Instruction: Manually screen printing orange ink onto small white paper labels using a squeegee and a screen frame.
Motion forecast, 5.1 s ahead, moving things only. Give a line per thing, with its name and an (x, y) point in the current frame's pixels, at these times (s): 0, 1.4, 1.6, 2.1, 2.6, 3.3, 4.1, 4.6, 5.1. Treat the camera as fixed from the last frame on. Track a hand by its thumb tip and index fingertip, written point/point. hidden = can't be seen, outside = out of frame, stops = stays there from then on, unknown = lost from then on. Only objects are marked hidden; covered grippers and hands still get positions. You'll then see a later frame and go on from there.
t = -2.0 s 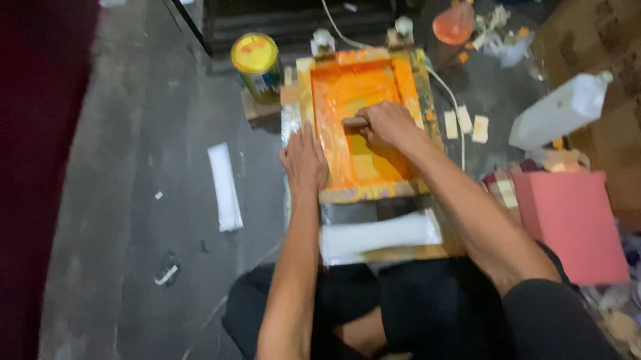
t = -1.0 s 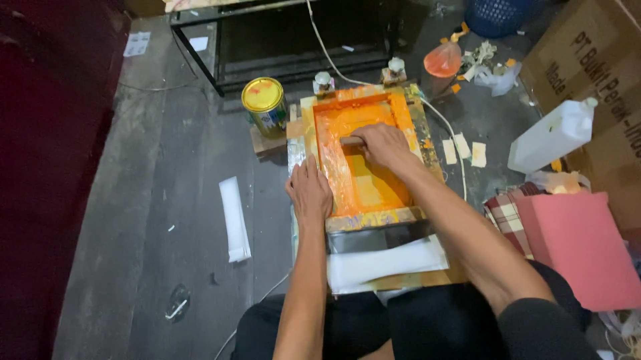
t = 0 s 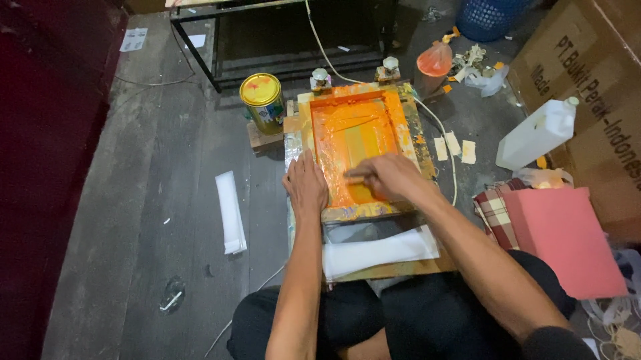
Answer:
wooden squeegee: (363, 175) (358, 158) (351, 131) (358, 178) (360, 182) (352, 162) (352, 139) (351, 160) (358, 189)
right hand: (369, 179)/(357, 182) (367, 165)/(367, 168) (356, 138)/(352, 137) (368, 182)/(367, 185) (369, 188)/(372, 192) (362, 165)/(361, 167) (357, 149)/(353, 148) (362, 164)/(362, 166) (370, 194)/(373, 195)

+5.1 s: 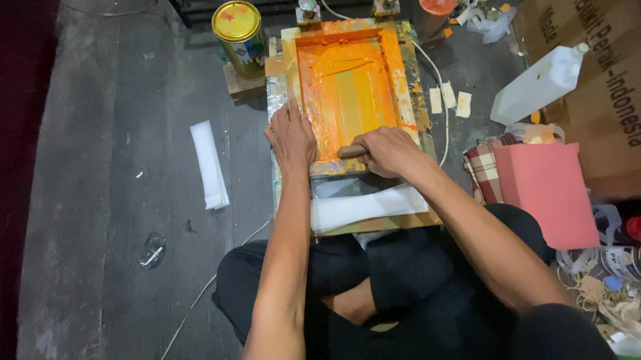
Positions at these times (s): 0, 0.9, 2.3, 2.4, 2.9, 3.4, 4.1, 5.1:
wooden squeegee: (358, 151) (354, 129) (422, 106) (425, 108) (438, 150) (482, 71) stops
orange-inked screen frame: (350, 97) (350, 97) (350, 97) (350, 97) (364, 112) (372, 104) (389, 82) (393, 82)
left hand: (304, 115)/(296, 99) (306, 122)/(298, 105) (310, 112)/(301, 96) (311, 113)/(301, 96) (341, 187)/(304, 150) (332, 146)/(292, 111) (329, 103)/(290, 64) (331, 95)/(292, 55)
right hand: (369, 157)/(373, 158) (366, 139)/(363, 141) (399, 119)/(419, 102) (402, 120)/(424, 101) (431, 151)/(434, 146) (448, 171)/(437, 161) (384, 188)/(384, 175) (375, 182)/(379, 168)

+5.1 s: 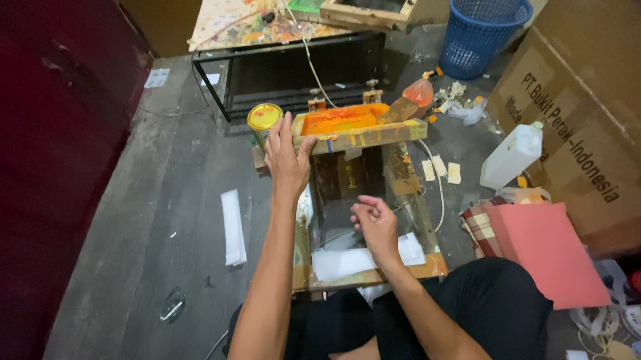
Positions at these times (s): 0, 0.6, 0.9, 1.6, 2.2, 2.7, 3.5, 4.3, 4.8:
orange-inked screen frame: (356, 126) (355, 126) (356, 123) (353, 122) (351, 122) (356, 128) (343, 163) stops
white paper label strip: (354, 154) (354, 154) (354, 154) (354, 154) (354, 154) (354, 154) (354, 154) (252, 186) (226, 200)
left hand: (314, 135)/(288, 112) (315, 133)/(288, 110) (314, 130)/(288, 107) (313, 127)/(289, 106) (310, 124)/(288, 104) (315, 137)/(293, 116) (317, 220)/(311, 207) (266, 205)/(264, 204) (234, 207)/(234, 204)
right hand: (354, 208)/(359, 199) (357, 200)/(362, 191) (361, 199)/(365, 189) (362, 180)/(369, 169) (344, 180)/(351, 168) (359, 221)/(353, 219) (335, 210)/(330, 198) (266, 189)/(264, 181) (240, 202)/(243, 190)

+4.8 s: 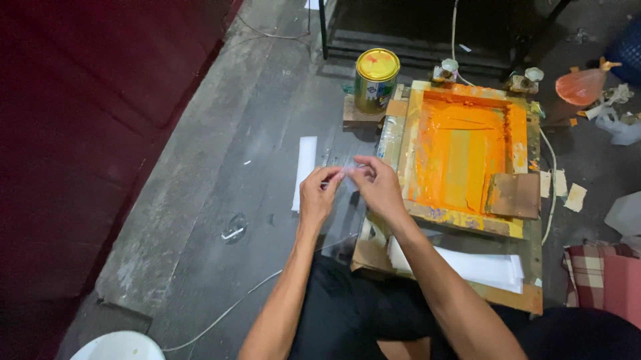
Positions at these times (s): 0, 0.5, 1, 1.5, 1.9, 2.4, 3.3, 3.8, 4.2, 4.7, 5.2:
orange-inked screen frame: (466, 158) (466, 158) (466, 158) (466, 158) (466, 158) (466, 158) (466, 158) (466, 158) (466, 158) (463, 156) (502, 125)
white paper label strip: (348, 171) (354, 200) (312, 177) (291, 164) (290, 159) (291, 154) (401, 223) stops
white paper label strip: hidden hidden hidden hidden hidden hidden (454, 272) (469, 267) (489, 253) (516, 270) (517, 217)
left hand: (343, 175)/(343, 171) (350, 203)/(349, 197) (315, 190)/(314, 184) (294, 193)/(293, 190) (301, 189)/(287, 183) (305, 192)/(293, 184) (432, 280)/(437, 258) (448, 266)/(446, 257) (442, 236)/(441, 229) (447, 231)/(445, 202) (510, 160)/(503, 118)
right hand: (351, 172)/(355, 158) (381, 170)/(374, 150) (322, 177)/(326, 179) (309, 162)/(311, 154) (310, 165)/(312, 160) (310, 170)/(310, 167) (469, 291)/(469, 264) (489, 278)/(492, 273) (541, 276)/(538, 259) (578, 284)/(570, 271) (550, 254)/(540, 232)

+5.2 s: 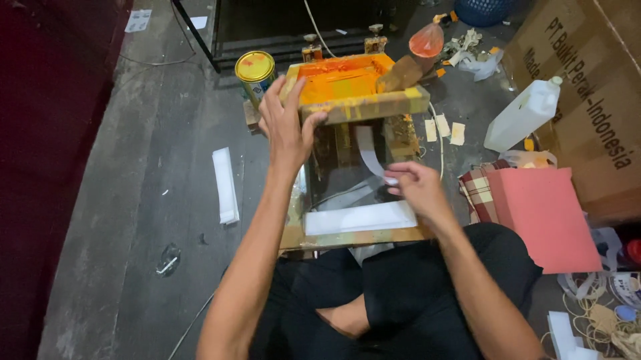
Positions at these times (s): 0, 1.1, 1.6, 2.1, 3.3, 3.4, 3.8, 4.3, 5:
white paper label strip: (370, 156) (351, 140) stops
left hand: (326, 109)/(305, 77) (323, 95)/(303, 64) stops
right hand: (400, 177)/(390, 163) (351, 194)/(355, 172) stops

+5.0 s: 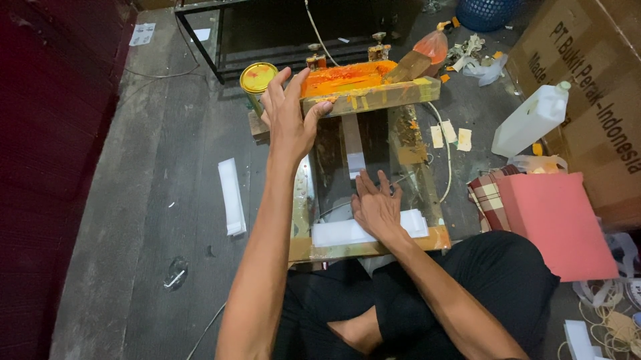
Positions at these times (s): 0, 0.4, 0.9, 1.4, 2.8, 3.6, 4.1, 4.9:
wooden squeegee: (408, 67) (408, 67) (408, 67) (397, 141) (337, 149) (334, 123) (338, 150) (337, 140)
orange-inked screen frame: (361, 87) (360, 89) (356, 121) (346, 126) stops
left hand: (331, 100)/(308, 69) (331, 104)/(314, 77) (341, 180)/(332, 168) (336, 171)/(320, 151) (301, 139)/(289, 128) (302, 141)/(292, 129) (301, 137)/(292, 123) (303, 144)/(295, 130)
right hand: (355, 199)/(357, 176) (357, 198)/(353, 191) (399, 189)/(392, 190) (405, 147)/(426, 131) (352, 160)/(351, 164) (346, 132)/(344, 134) (354, 163)/(352, 165) (353, 155)/(343, 152)

